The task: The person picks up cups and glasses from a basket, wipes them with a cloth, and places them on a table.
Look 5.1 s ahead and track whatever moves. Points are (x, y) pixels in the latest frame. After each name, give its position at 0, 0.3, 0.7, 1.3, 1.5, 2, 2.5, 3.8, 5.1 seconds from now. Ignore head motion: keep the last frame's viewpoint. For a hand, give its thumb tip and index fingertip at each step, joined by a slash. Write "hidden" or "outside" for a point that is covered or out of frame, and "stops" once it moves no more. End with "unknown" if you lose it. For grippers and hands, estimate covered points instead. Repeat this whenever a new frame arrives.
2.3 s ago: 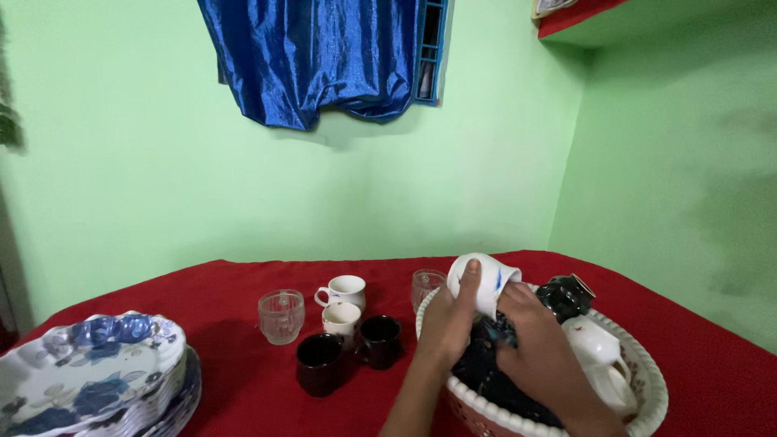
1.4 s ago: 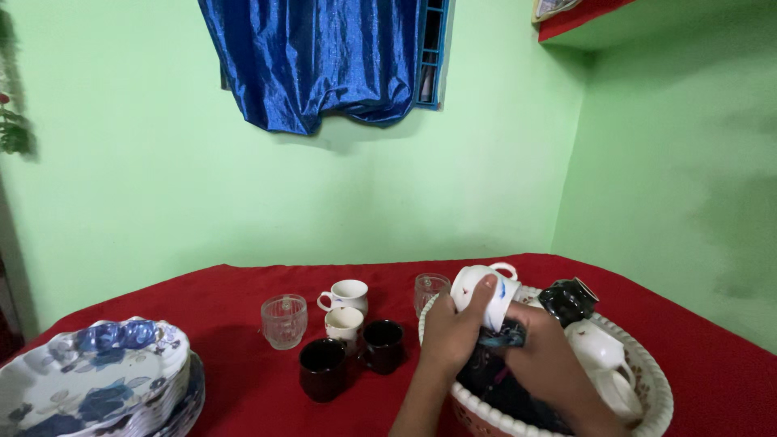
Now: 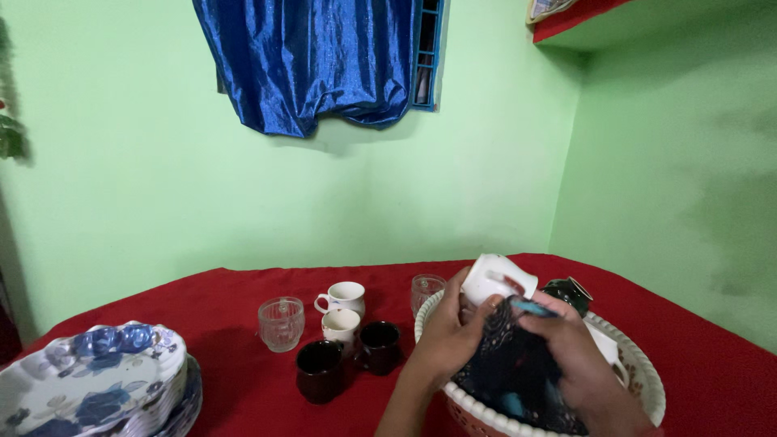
white rounded cup with blue marks: (498, 282) (486, 288) (481, 300) (480, 294) (483, 300) (485, 300) (486, 295) (492, 305) (489, 305)
dark patterned cloth with teal edge: (510, 358) (503, 366) (506, 376) (494, 371) (499, 370) (502, 376) (509, 370) (517, 371) (547, 332)
left hand: (496, 299)/(476, 269) (457, 305)/(480, 289) (478, 281)/(485, 293) (470, 276)/(475, 274) (481, 286)/(479, 276) (464, 275)/(468, 269) (491, 292)/(472, 270) (501, 332)/(462, 277) (533, 317)/(477, 298)
right hand: (519, 317)/(507, 298) (490, 331)/(476, 309) (494, 344)/(478, 324) (499, 343)/(484, 320) (479, 337)/(475, 323) (486, 336)/(475, 321) (502, 324)/(488, 310) (515, 307)/(499, 308) (550, 279)/(554, 287)

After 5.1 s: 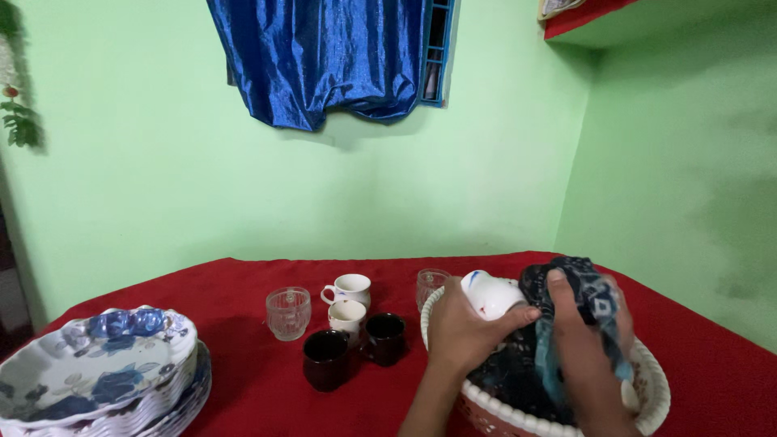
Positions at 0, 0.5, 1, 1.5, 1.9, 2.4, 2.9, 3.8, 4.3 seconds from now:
white rounded cup with blue marks: (495, 300) (510, 308) (494, 315) (522, 317) (502, 313) (524, 315) (490, 305) (489, 314) (508, 318)
dark patterned cloth with teal edge: (552, 328) (538, 341) (497, 291) (525, 350) (508, 341) (529, 360) (505, 318) (507, 314) (524, 350)
left hand: (539, 312)/(483, 293) (494, 279)/(513, 297) (480, 274)/(514, 278) (525, 299)/(538, 319) (448, 268)/(495, 275) (512, 272)/(525, 311) (429, 269)/(500, 277) (465, 269)/(492, 274) (501, 276)/(517, 290)
right hand: (557, 275)/(561, 283) (546, 297)/(533, 268) (501, 295)/(501, 263) (555, 285)/(535, 274) (518, 319)/(487, 280) (554, 279)/(529, 273) (502, 308)/(481, 271) (500, 331)/(476, 302) (528, 292)/(518, 263)

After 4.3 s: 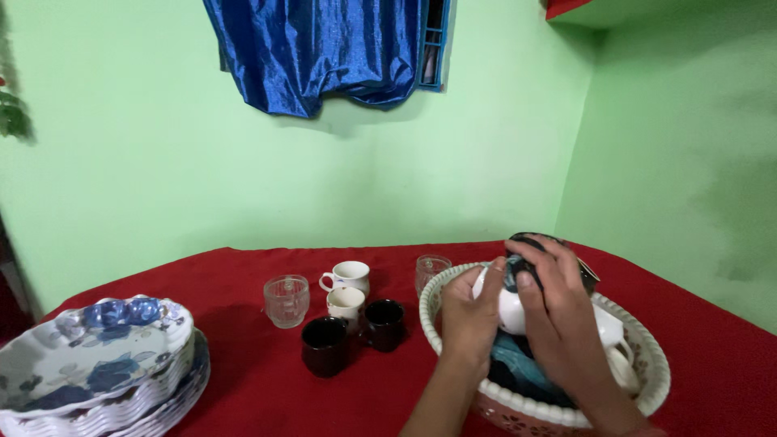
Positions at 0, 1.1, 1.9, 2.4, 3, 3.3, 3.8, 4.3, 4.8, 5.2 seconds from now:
white rounded cup with blue marks: (506, 302) hidden (506, 305) (496, 280) (499, 289) (485, 286) (495, 292) (520, 308) (438, 268) (422, 300)
dark patterned cloth with teal edge: (522, 334) (501, 298) (514, 324) (547, 329) (540, 333) (523, 329) (535, 319) (529, 325) (517, 338) (490, 328)
left hand: (500, 260)/(516, 275) (458, 254)/(500, 276) (496, 261)/(512, 289) (476, 257)/(492, 266) (501, 261)/(504, 269) (479, 258)/(488, 268) (476, 261)/(500, 279) (521, 279)/(534, 303) (429, 244)/(443, 252) (428, 268)/(411, 281)
right hand: (527, 275)/(517, 246) (491, 302)/(482, 264) (516, 288)/(517, 258) (599, 258)/(586, 266) (547, 281)/(552, 255) (526, 304)/(518, 280) (545, 287)/(545, 256) (541, 274)/(531, 273) (538, 290)/(518, 303) (474, 337)/(490, 317)

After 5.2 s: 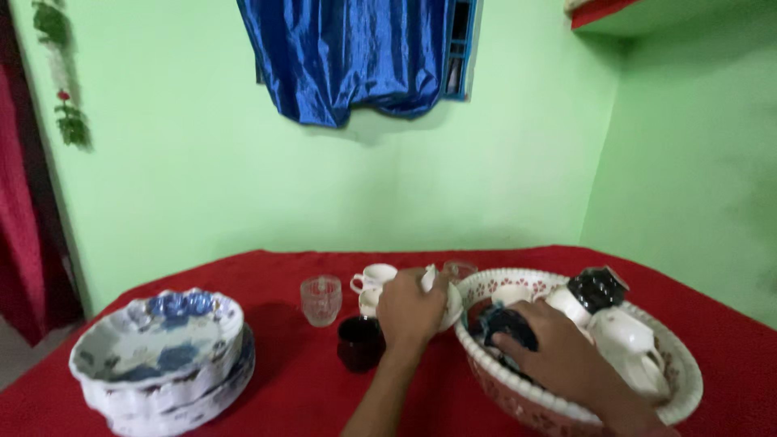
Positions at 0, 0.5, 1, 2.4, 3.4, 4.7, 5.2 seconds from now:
white rounded cup with blue marks: (442, 301) (438, 319) (421, 343) (405, 355) stops
dark patterned cloth with teal edge: (507, 330) (505, 339) (503, 342) (562, 348) (573, 328) (536, 305) (544, 314)
left hand: (448, 271)/(431, 284) (449, 310)/(434, 317) (449, 381)/(422, 355) (595, 343)/(533, 367) (561, 300)/(500, 273) (509, 263)/(531, 296) (514, 270)/(529, 300)
right hand: (491, 338)/(508, 320) (509, 366)/(488, 320) (516, 378)/(492, 321) (559, 379)/(555, 327) (591, 280)/(571, 294) (531, 306)/(542, 279) (534, 319)/(539, 266)

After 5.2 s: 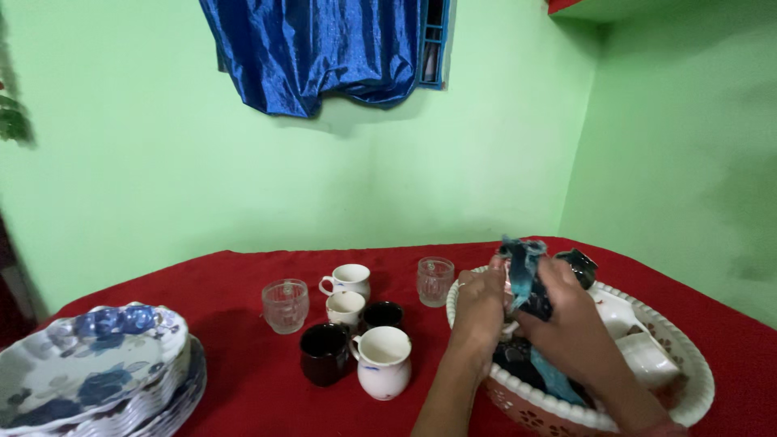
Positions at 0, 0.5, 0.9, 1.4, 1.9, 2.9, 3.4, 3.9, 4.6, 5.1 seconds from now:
dark patterned cloth with teal edge: (527, 310) (527, 309) (541, 320) (562, 314) (583, 308) (558, 331) (529, 336) (530, 338) (529, 344) (509, 340)
white mug with red and black flower prints: (505, 291) (507, 283) (520, 295) (524, 279) (507, 280) (520, 280) (507, 278) (505, 273) (500, 279) (490, 269)
left hand: (494, 263)/(510, 295) (511, 290)/(516, 279) (528, 311)/(537, 298) (507, 269)/(523, 276) (523, 278)/(503, 276) (504, 267)/(496, 261) (502, 260)/(512, 259) (489, 261)/(493, 248) (503, 265)/(511, 264) (498, 261)/(503, 268)
right hand: (516, 315)/(521, 258) (528, 329)/(534, 271) (513, 336)/(532, 302) (544, 290)/(541, 292) (586, 269)/(598, 286) (576, 279)/(555, 272) (526, 330)/(515, 311) (522, 318)/(513, 317) (541, 315)/(526, 293) (528, 337)/(493, 294)

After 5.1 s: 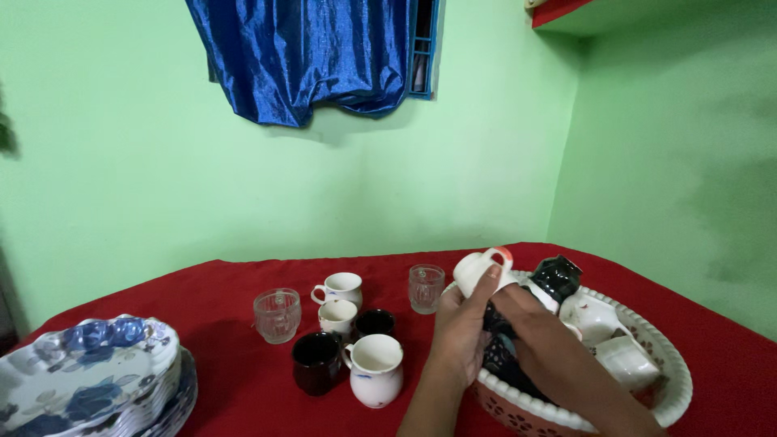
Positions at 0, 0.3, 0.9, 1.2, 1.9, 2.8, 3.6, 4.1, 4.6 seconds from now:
dark patterned cloth with teal edge: (504, 346) (520, 348) (500, 342) (519, 345) (525, 336) (550, 323) (564, 331) (561, 330) (510, 317)
white mug with red and black flower prints: (484, 277) (492, 278) (479, 279) (491, 274) (489, 269) (519, 304) (538, 312) (534, 309) hidden
left hand: (492, 269)/(497, 276) (501, 273)/(509, 275) (475, 259)/(492, 273) (477, 261)/(499, 275) (491, 268)/(495, 269) (525, 318)/(523, 276) (546, 342)/(548, 289) (539, 301)/(540, 276) (501, 299)/(506, 273)
right hand: (522, 343)/(487, 301) (525, 321)/(512, 293) (510, 341)/(481, 303) (524, 317)/(511, 290) (531, 303)/(513, 282) (554, 277)/(536, 278) (582, 280)/(564, 289) (590, 285)/(568, 298) (511, 303)/(512, 268)

